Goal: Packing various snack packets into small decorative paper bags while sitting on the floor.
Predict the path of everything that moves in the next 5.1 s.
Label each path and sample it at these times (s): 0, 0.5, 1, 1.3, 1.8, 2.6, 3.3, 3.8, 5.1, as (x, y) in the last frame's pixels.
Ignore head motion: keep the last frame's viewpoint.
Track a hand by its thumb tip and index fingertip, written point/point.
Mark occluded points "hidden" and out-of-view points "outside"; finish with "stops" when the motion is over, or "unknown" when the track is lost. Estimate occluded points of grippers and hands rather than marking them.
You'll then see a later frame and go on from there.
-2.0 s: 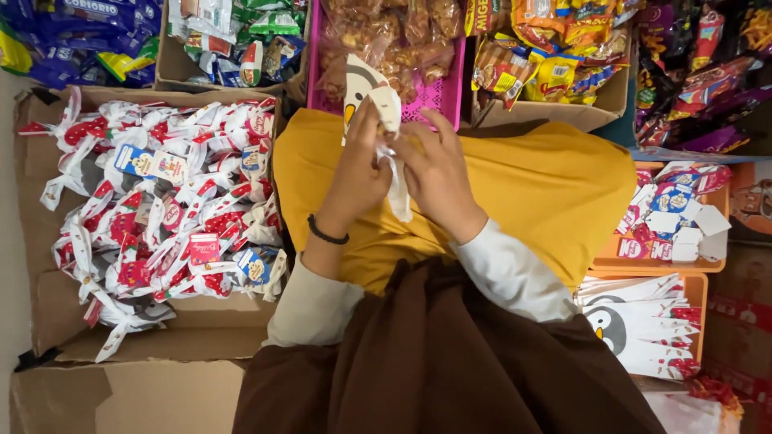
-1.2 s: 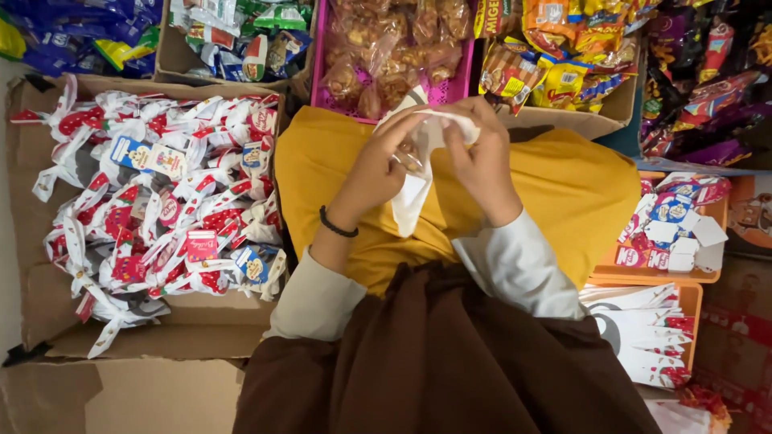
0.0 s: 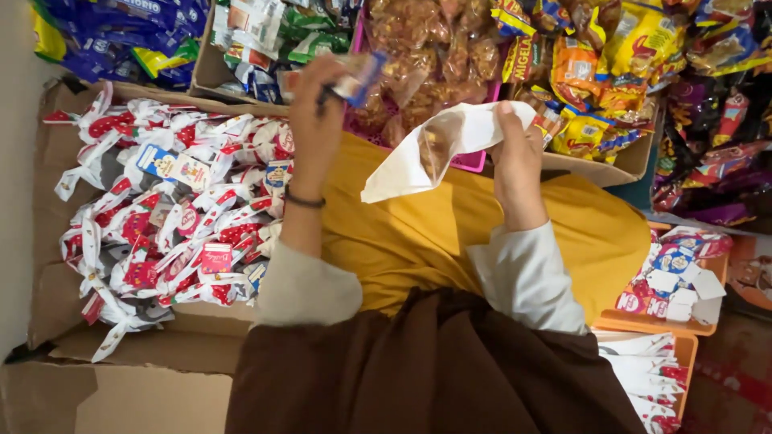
white penguin gift bag: (444, 145) (440, 163) (432, 151) (425, 153) (479, 134) (435, 132) (352, 98) (309, 100) (372, 161)
blue Garuda Pilus packet: (344, 80) (415, 152) (401, 146) (393, 145) (435, 160) (406, 162) (326, 133) (296, 108) (356, 191)
green and yellow snack packet: (165, 58) (165, 58) (165, 58) (165, 58) (165, 58) (165, 58) (165, 58) (140, 40) (319, 180)
left hand: (339, 100)/(348, 73) (395, 159)/(419, 151) (418, 161)/(422, 168) (419, 168)/(418, 157) (434, 206)/(440, 185) (401, 184)/(420, 154) (329, 167)/(351, 136) (176, 57)/(165, 46) (304, 216)/(265, 186)
right hand: (510, 110)/(491, 114) (489, 120)/(468, 144) (439, 143)/(429, 180) (452, 127)/(427, 168) (517, 101)/(486, 114) (449, 103)/(428, 131) (378, 67)/(363, 106) (340, 27)/(335, 59) (405, 103)/(389, 130)

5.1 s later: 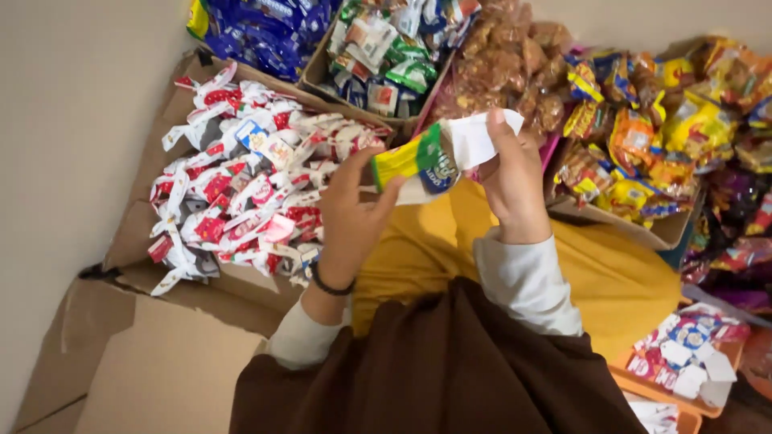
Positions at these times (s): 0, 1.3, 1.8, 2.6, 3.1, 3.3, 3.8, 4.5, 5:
white penguin gift bag: (461, 149) (671, 319) (690, 343) (699, 354) (723, 356) (712, 355) (679, 338) (642, 285) (624, 274)
blue Garuda Pilus packet: (439, 174) (659, 309) (690, 332) (692, 356) (727, 358) (710, 351) (677, 336) (633, 305) (615, 296)
green and yellow snack packet: (408, 160) (637, 298) (659, 320) (661, 338) (648, 327) (643, 324) (632, 315) hidden hidden
left hand: (400, 176)/(378, 144) (645, 339)/(674, 315) (662, 364)/(685, 354) (621, 370)/(609, 261) (671, 367)/(710, 322) (642, 358)/(698, 325) (661, 374)/(681, 327) (629, 326)/(637, 293) (607, 317)/(620, 277)
right hand: (503, 105)/(481, 127) (760, 347)/(728, 341) outside/(743, 365) outside/(741, 388) (738, 376)/outside (741, 363)/(756, 378) outside (683, 363)/(694, 366) (659, 344)/(659, 350)

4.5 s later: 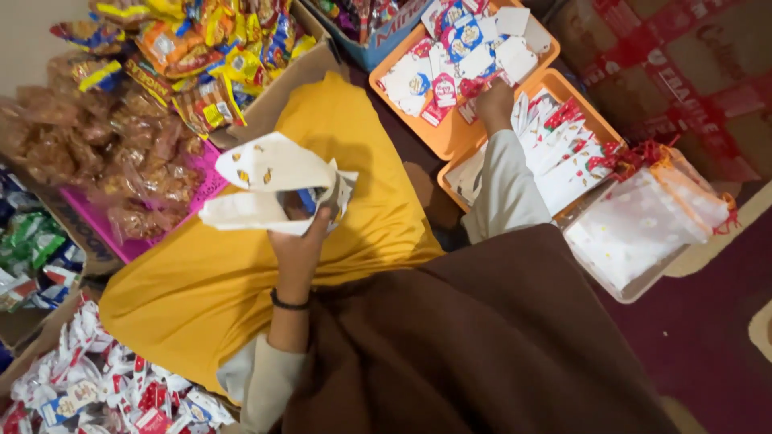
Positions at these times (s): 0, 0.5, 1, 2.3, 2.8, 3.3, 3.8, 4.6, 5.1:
white penguin gift bag: (285, 187) (287, 184) (297, 189) (348, 199) (333, 220) (326, 227) (336, 214) (324, 217) (320, 213)
blue Garuda Pilus packet: (306, 201) (309, 200) (313, 204) (341, 198) (321, 216) hidden hidden (325, 202) (323, 194)
green and yellow snack packet: hidden hidden (332, 196) (358, 200) (341, 219) hidden hidden hidden hidden
red gift tag: (474, 88) (474, 88) (441, 88) (355, 190) (342, 200) hidden hidden hidden hidden
left hand: (325, 214)/(298, 191) (328, 215)/(290, 187) (338, 218)/(299, 189) (366, 233)/(326, 186) (367, 230)/(322, 185) (360, 203)/(343, 183) (348, 202)/(343, 189) (297, 199)/(319, 190) (271, 188)/(293, 172)
right hand: (479, 96)/(488, 85) (459, 106)/(466, 107) (460, 88)/(459, 84) (388, 162)/(377, 150) (368, 171)/(348, 170) (364, 199)/(337, 165) (373, 194)/(355, 158) (369, 186)/(372, 140) (365, 213)/(375, 200)

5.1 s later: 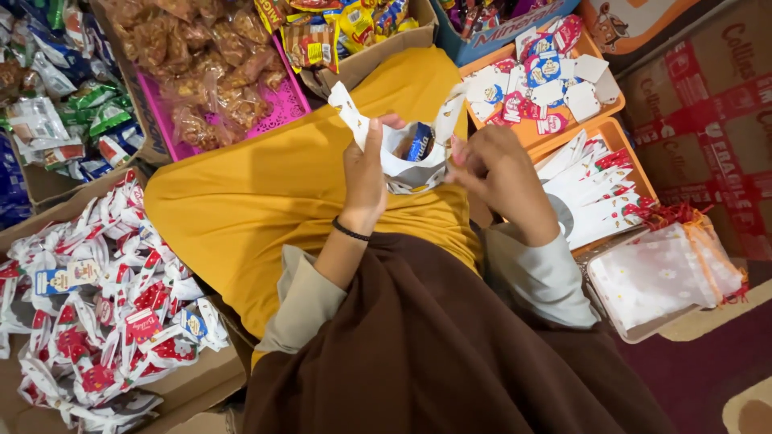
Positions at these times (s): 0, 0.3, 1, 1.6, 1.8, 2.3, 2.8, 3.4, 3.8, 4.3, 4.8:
white penguin gift bag: (408, 159) (420, 163) (435, 171) (430, 212) (429, 199) (441, 176) (427, 156) (437, 153) (372, 158) (134, 309) outside
blue Garuda Pilus packet: (417, 142) (425, 153) (440, 187) (443, 193) (445, 195) (445, 180) hidden hidden hidden hidden hidden
red gift tag: hidden hidden hidden (473, 227) hidden hidden hidden (478, 94) hidden hidden hidden
left hand: (374, 121)/(392, 116) (391, 124)/(409, 122) (444, 150)/(444, 184) (432, 148)/(445, 159) (437, 153)/(446, 156) (432, 152)/(441, 147) (376, 138)/(389, 140) (369, 129)/(381, 124) (413, 183)/(340, 120) (158, 320)/(97, 344) (143, 420)/outside
right hand: (451, 171)/(467, 161) (458, 145)/(476, 127) (454, 151)/(447, 128) (467, 166)/(472, 146) (455, 182)/(447, 173) (479, 160)/(462, 154) (535, 151)/(518, 149) (517, 160)/(501, 157) (413, 178)/(421, 163) (397, 172)/(398, 158) (392, 169)/(391, 161)

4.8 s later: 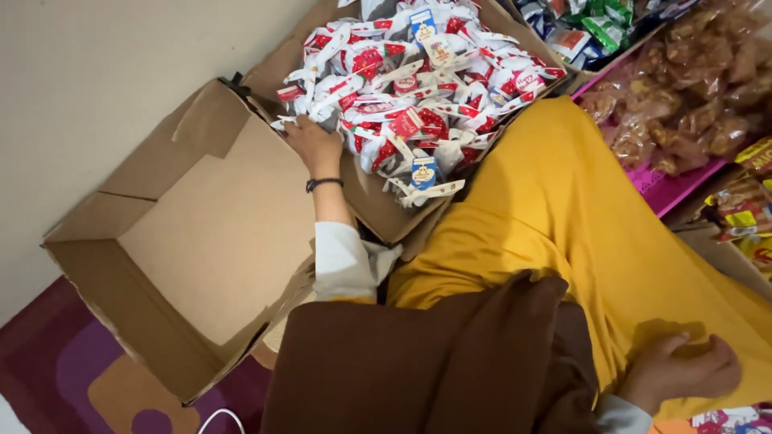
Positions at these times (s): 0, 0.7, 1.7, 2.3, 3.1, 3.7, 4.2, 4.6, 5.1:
white penguin gift bag: (296, 123) (288, 112) hidden hidden hidden (344, 140) stops
white penguin gift bag: outside outside outside outside outside outside outside outside (724, 226)
left hand: (334, 129)/(306, 118) (338, 122)/(302, 95) (553, 230)/(570, 213) (565, 232)/(581, 218) (675, 331)/(716, 322) outside outside (750, 362)/(748, 367) (727, 223)/(754, 202)
right hand: (689, 336)/(710, 340) (699, 337)/(692, 351) outside outside outside outside outside (771, 379)/outside (732, 241)/(746, 249)

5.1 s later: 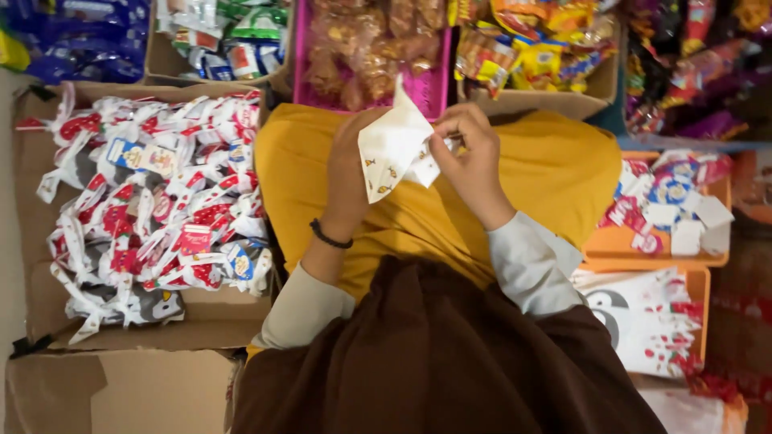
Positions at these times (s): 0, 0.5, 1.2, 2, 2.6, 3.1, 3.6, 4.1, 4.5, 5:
white penguin gift bag: (396, 145) (295, 85) (307, 86) (360, 88) (360, 111) (338, 134) (306, 77) (294, 55) (299, 53) (257, 79)
clear packet of brown snacks: (384, 75) (379, 73) (423, 64) (391, 122) (374, 123) (357, 125) (343, 85) (331, 77) hidden hidden
brown, green and white snack packet: (244, 60) (244, 60) (244, 60) (244, 60) (244, 60) (244, 60) (238, 61) (227, 39) (324, 83) (283, 111)
left hand: (396, 140)/(393, 111) (300, 117)/(280, 81) (318, 116)/(296, 61) (363, 132)/(370, 119) (353, 135)/(366, 100) (336, 130)/(364, 97) (245, 59)/(228, 54) (227, 53)/(203, 34) (307, 106)/(292, 71) (287, 109)/(262, 92)
right hand: (425, 136)/(436, 135) (360, 99)/(375, 99) (442, 83)/(443, 74) (400, 125)/(392, 116) (393, 147)/(362, 123) (367, 104)/(373, 65) (369, 46)/(359, 41) (364, 31)/(356, 28) (359, 43)/(344, 34) (295, 117)/(273, 118)

